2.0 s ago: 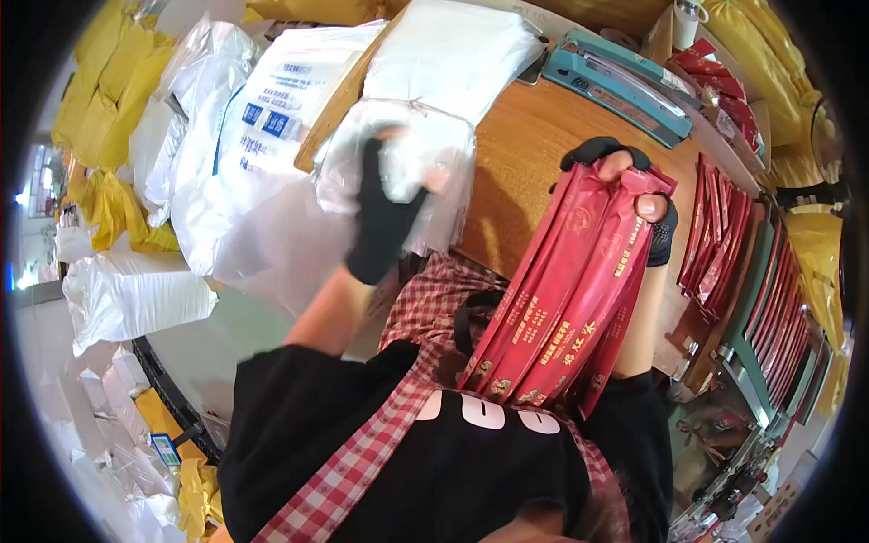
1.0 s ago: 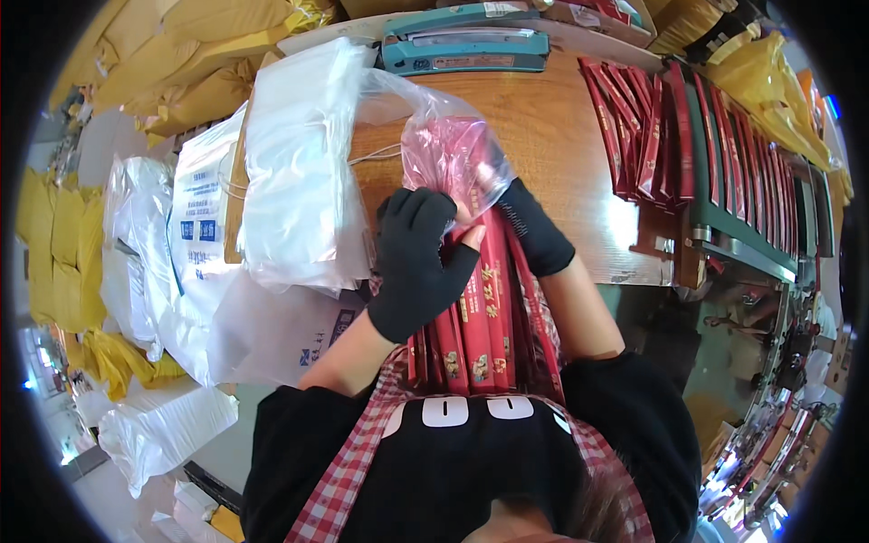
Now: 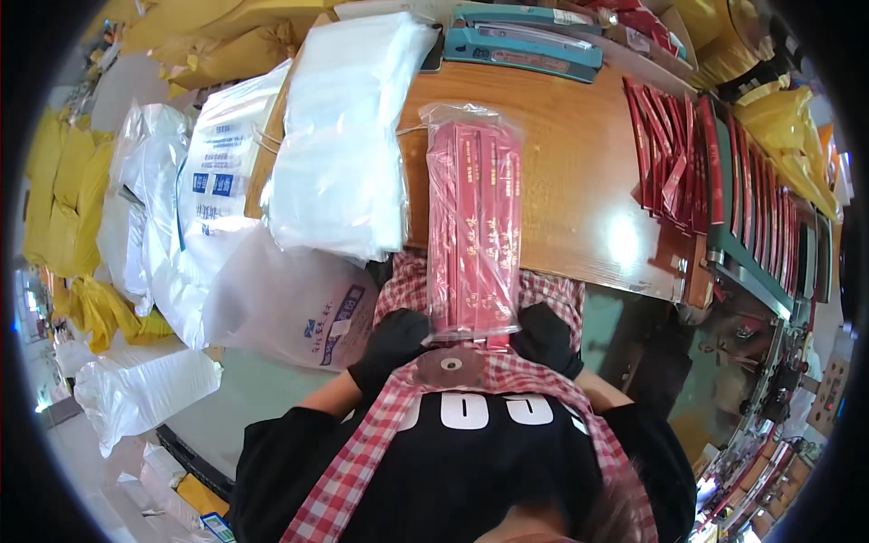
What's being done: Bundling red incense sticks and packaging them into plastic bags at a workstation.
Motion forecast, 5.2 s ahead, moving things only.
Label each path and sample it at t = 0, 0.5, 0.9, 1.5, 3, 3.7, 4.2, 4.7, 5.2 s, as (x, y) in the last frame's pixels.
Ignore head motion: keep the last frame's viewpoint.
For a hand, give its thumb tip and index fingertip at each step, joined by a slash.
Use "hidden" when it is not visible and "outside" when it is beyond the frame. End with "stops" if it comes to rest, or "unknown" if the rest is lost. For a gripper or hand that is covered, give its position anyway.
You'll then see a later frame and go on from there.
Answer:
bundle of red incense packets: (474, 228) (552, 110) (475, 213) (545, 191) (467, 180) (295, 302) (322, 329) (328, 321) (311, 328)
clear plastic bag: (474, 221) (564, 94) (466, 211) (549, 172) (467, 180) (295, 302) (322, 329) (328, 321) (311, 328)
large translucent printed bag: (289, 301) (289, 301) (289, 301) (289, 301) (289, 301) (290, 325) (322, 321) (324, 319) (292, 345)
left hand: (432, 328)/(426, 315) (450, 15)/(400, 20) (451, 235)/(427, 127) (549, 166)/(552, 149) (364, 225)/(359, 180) (249, 341)/(235, 330) (276, 372)/(270, 358) (277, 378)/(270, 367) (245, 387)/(228, 361)
right hand: (515, 321)/(523, 308) (714, 97)/(709, 48) (560, 203)/(572, 186) outside (475, 183)/(466, 156) (315, 298)/(296, 277) (367, 311)/(364, 301) (370, 280)/(364, 261) (317, 288)/(308, 285)

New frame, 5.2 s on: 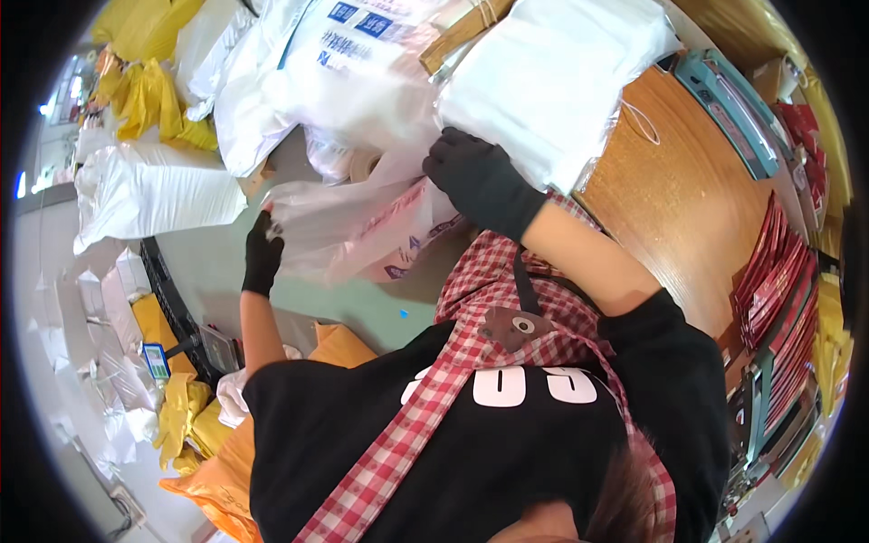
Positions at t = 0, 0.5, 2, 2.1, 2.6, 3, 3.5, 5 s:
bundle of red incense packets: (396, 217) (424, 187) (424, 187) (424, 187) (424, 187) (424, 187) hidden hidden
clear plastic bag: (396, 217) (424, 187) (424, 187) (424, 187) (424, 187) (424, 187) hidden hidden
large translucent printed bag: (360, 224) (382, 193) (458, 166) stops
white string: (639, 122) (639, 122) (640, 101) (639, 102) (557, 20) (559, 23) (597, 57) (593, 44)
bundle of red incense packets: (767, 271) (767, 271) (767, 271) (767, 271) (767, 271) (767, 271) (768, 284) (652, 223)
left hand: (277, 241)/(273, 205) (305, 207)/(292, 166) outside outside (553, 24)/(560, 30) (533, 23)/(539, 31) (534, 21)/outside (689, 196)/(678, 177)
right hand: (449, 182)/(440, 174) (515, 118)/(512, 108) (678, 99)/(670, 82) (686, 107)/(677, 89) (571, 28)/outside (566, 38)/(572, 25) (784, 319)/(799, 339) (692, 241)/(721, 252)

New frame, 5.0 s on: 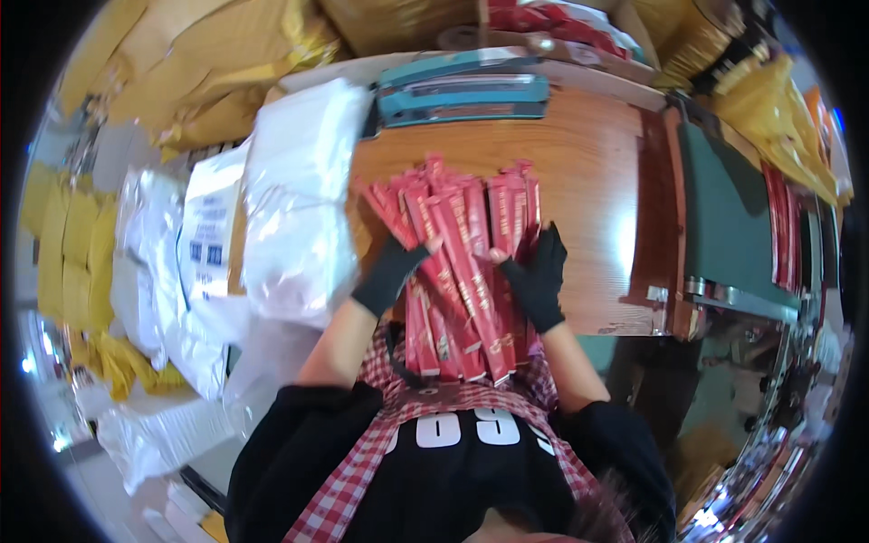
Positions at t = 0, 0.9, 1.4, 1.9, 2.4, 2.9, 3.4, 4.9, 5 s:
bundle of red incense packets: (455, 265) (479, 168) (472, 196) (511, 190) (503, 190) (514, 168) (435, 289) (392, 322) (372, 323)
left hand: (434, 237)/(433, 219) (471, 271)/(429, 179) (431, 233)/(441, 194) (558, 163)/(550, 143) (458, 207)/(463, 164) (483, 270)/(458, 164) (405, 272)/(446, 243) (369, 279)/(439, 243) (352, 280)/(395, 208)
right hand: (489, 254)/(540, 223) (488, 270)/(480, 221) (505, 160)/(481, 172) (554, 169)/(545, 157) (498, 288)/(554, 158) (485, 256)/(511, 171) (465, 232)/(485, 172) (412, 245)/(379, 206) (406, 237)/(376, 205)

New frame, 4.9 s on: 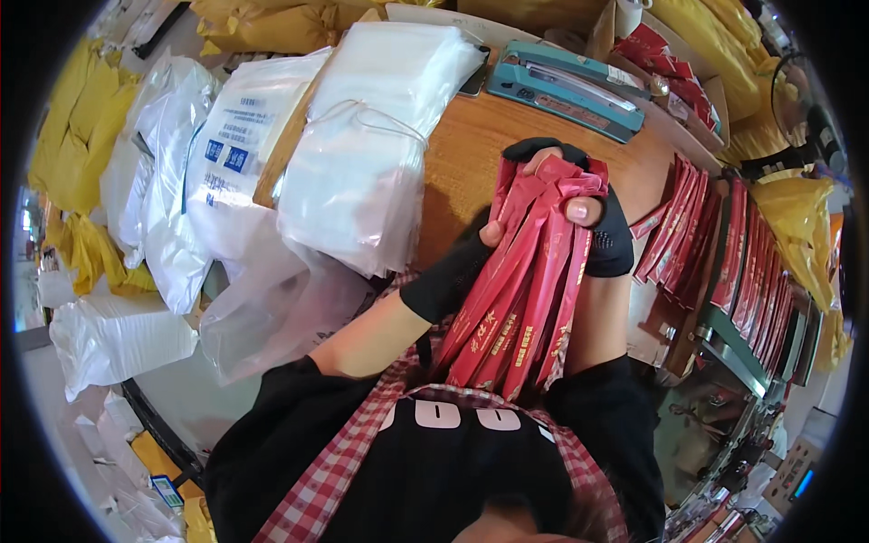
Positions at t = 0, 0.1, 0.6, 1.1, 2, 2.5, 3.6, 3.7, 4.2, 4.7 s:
bundle of red incense packets: (527, 278) (521, 274) (532, 283) (532, 277) (479, 267) (479, 266) (492, 299) (495, 296) (488, 293) (484, 239)
clear plastic bag: hidden hidden hidden (353, 191) (391, 185) (384, 188) (507, 133) (529, 149) (525, 181) (518, 171)
left hand: (499, 227)/(545, 217) (504, 220)/(535, 168) (535, 228)/(564, 192) (415, 220)/(406, 201) (383, 184)/(377, 161) (378, 156)/(379, 159) (567, 214)/(573, 207) (559, 244)/(568, 235) (499, 252)/(493, 250) (468, 212)/(461, 212)
right hand: (583, 209)/(522, 159) (570, 200)/(522, 158) (581, 208)/(524, 177) (569, 189)/(529, 176) (458, 157)/(440, 151) (472, 164)/(435, 150) (531, 167)/(523, 126) (542, 175)/(534, 130) (546, 251)/(518, 243) (600, 171)/(595, 175)

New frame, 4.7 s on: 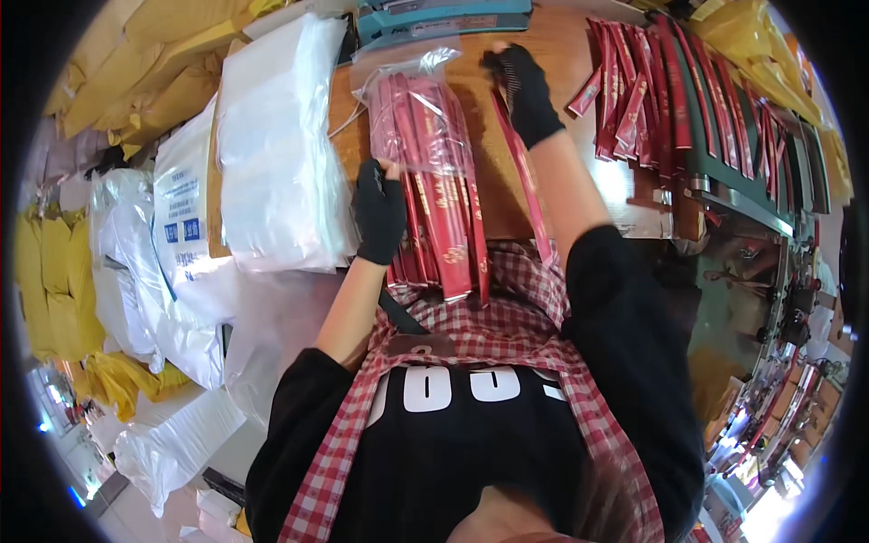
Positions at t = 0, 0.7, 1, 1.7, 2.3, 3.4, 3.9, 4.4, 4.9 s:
white string: (349, 119) (349, 119) (349, 119) (351, 122) (352, 125) (269, 141) (274, 132) (277, 135) (285, 146)
single red incense packet: (524, 174) (517, 228) (498, 179) hidden hidden (519, 87) stops
left hand: (384, 172)/(380, 175) (428, 168)/(422, 164) (415, 174)/(408, 171) (226, 167)/(214, 161) (209, 158)/(219, 163) (248, 142)/(255, 139) (260, 137)/(261, 140) (257, 148)/(256, 149) (265, 158)/(261, 148)
right hand: (496, 66)/(494, 73) (538, 306)/(545, 284) (521, 275)/(529, 247) (353, 145)/(342, 136) (339, 112)/(350, 100) (274, 150)/(278, 145) (264, 141)/(266, 139) (271, 135)/(267, 129) (277, 139)/(285, 139)

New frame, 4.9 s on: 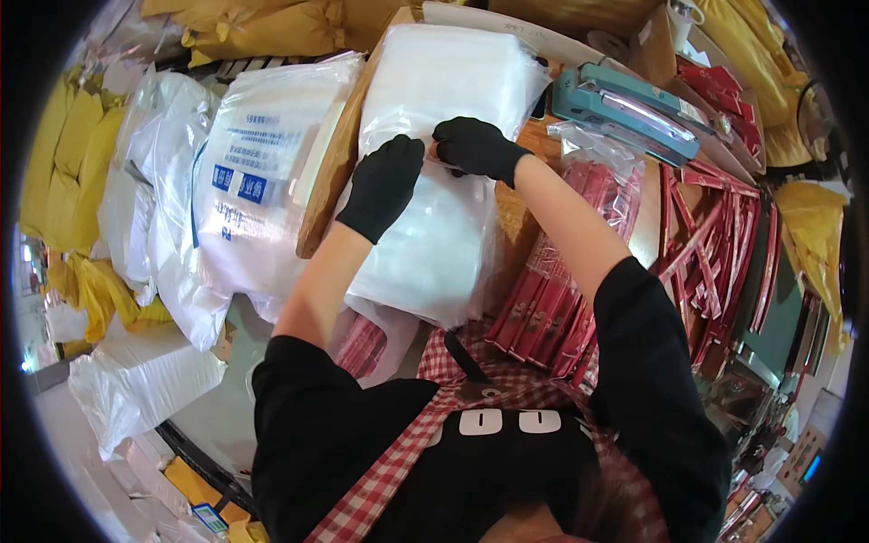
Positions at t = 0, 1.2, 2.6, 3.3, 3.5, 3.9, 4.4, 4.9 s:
white string: (429, 156) (413, 155) (404, 146) (374, 121) (400, 147) (436, 160) (410, 158) (398, 162)
left hand: (411, 162)/(413, 149) (394, 148)/(401, 144) (363, 131)/(354, 121) (332, 121)/(320, 118) (366, 138)/(358, 135) (407, 154)/(392, 159) (397, 161)/(394, 159) (363, 156)/(364, 147)
right hand: (437, 151)/(441, 153) (427, 165)/(434, 168) (694, 368)/(705, 365) (694, 478)/(695, 485) (643, 407)/(641, 407) (536, 257)/(542, 240) (416, 165)/(420, 156) (429, 150)/(431, 157)

